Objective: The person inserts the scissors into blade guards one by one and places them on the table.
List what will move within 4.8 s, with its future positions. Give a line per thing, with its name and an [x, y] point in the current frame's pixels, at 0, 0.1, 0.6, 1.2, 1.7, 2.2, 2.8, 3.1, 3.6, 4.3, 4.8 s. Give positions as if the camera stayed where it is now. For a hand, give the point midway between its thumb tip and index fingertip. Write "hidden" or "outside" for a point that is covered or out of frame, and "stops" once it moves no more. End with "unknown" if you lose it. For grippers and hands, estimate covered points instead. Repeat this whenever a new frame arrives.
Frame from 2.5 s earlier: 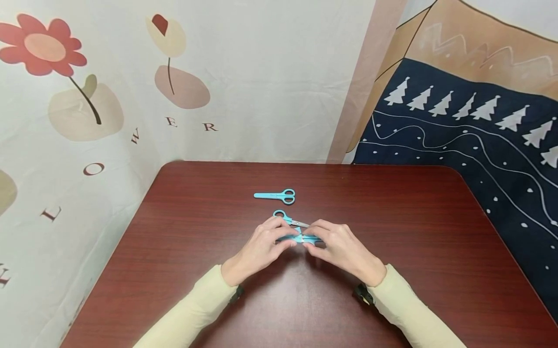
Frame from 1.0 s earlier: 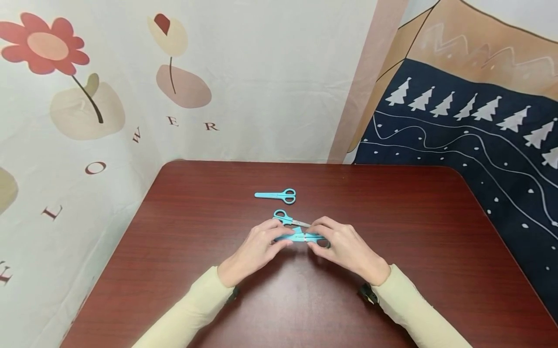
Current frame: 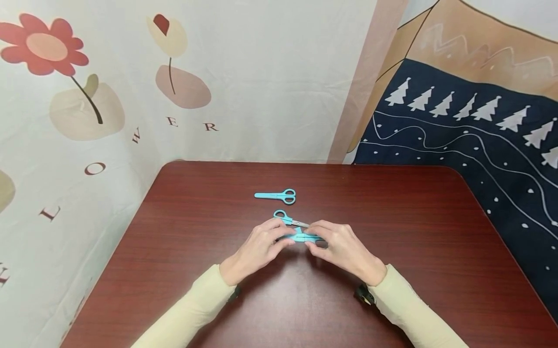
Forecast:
light blue scissors: [305, 238] [305, 238] [304, 241] [304, 241] [301, 241] [285, 217] [283, 205] [284, 206] [284, 212] stops
light blue blade guard: [291, 237] [291, 237] [287, 240] [288, 242] [286, 239] [271, 216] [270, 204] [270, 205] [272, 211] stops
left hand: [288, 240] [288, 241] [287, 244] [290, 245] [285, 242] [269, 218] [268, 205] [270, 207] [270, 212] stops

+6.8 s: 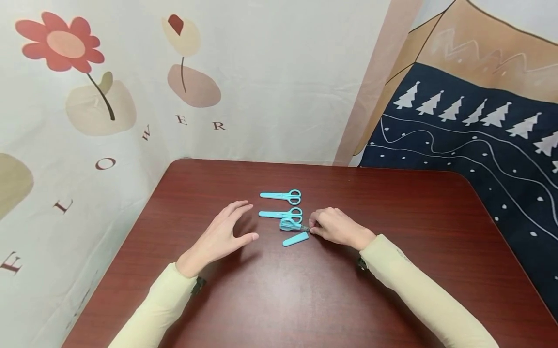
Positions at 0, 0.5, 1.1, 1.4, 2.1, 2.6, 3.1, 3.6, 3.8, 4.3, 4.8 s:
light blue scissors: [299, 227] [328, 229] [351, 234] [350, 234] [348, 237] [352, 240] [356, 244] [358, 249] [359, 248] [359, 248] [353, 246]
left hand: [247, 221] [257, 219] [264, 220] [264, 221] [271, 231] [282, 237] [294, 240] [295, 241] [294, 244] stops
right hand: [304, 230] [332, 240] [351, 248] [342, 255] [338, 238] [345, 242] [350, 248] [352, 252] [353, 252] [353, 252] [349, 250]

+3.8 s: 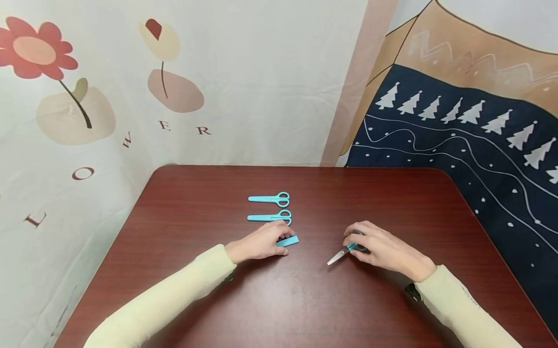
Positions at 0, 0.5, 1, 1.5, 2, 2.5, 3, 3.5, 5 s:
light blue scissors: [347, 248] [347, 248] [342, 246] [336, 244] [326, 239] [317, 239] [312, 240] [311, 240] [304, 241]
light blue blade guard: [287, 242] [288, 244] [288, 245] [286, 242] [280, 238] [273, 239] [274, 240] [275, 241] [280, 240]
left hand: [284, 247] [283, 248] [282, 249] [281, 245] [275, 241] [270, 243] [270, 243] [271, 244] [276, 244]
right hand: [342, 252] [342, 252] [338, 250] [332, 249] [322, 246] [314, 245] [309, 246] [307, 246] [300, 246]

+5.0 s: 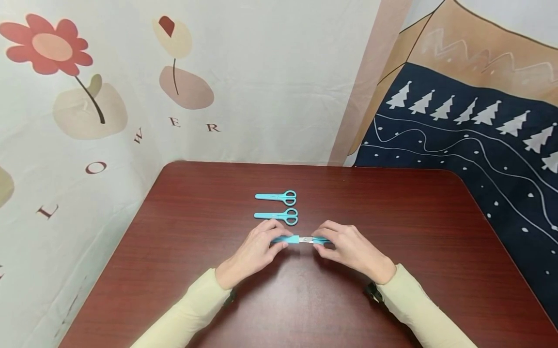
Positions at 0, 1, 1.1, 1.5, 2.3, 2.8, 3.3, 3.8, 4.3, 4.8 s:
light blue scissors: [310, 240] [308, 241] [308, 241] [307, 241] [306, 241] [307, 241] [305, 243] [304, 242] [302, 243] [298, 244]
right hand: [306, 244] [303, 246] [303, 246] [302, 246] [302, 246] [303, 246] [300, 246] [298, 246] [294, 247] [292, 248]

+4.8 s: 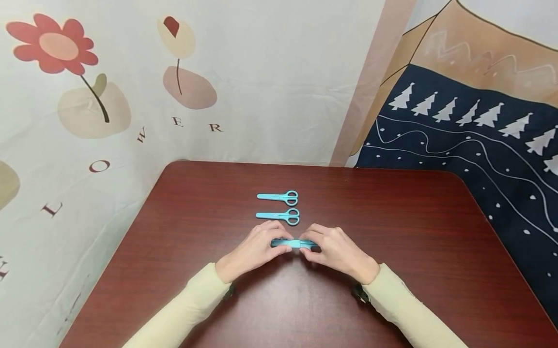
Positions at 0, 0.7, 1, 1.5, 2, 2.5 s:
light blue scissors: [300, 244] [297, 240] [291, 237] [285, 236] stops
light blue blade guard: [284, 243] [282, 239] [276, 235] [271, 234] stops
left hand: [285, 247] [278, 242] [273, 239] [266, 237] stops
right hand: [293, 248] [297, 242] [312, 238] [325, 235] stops

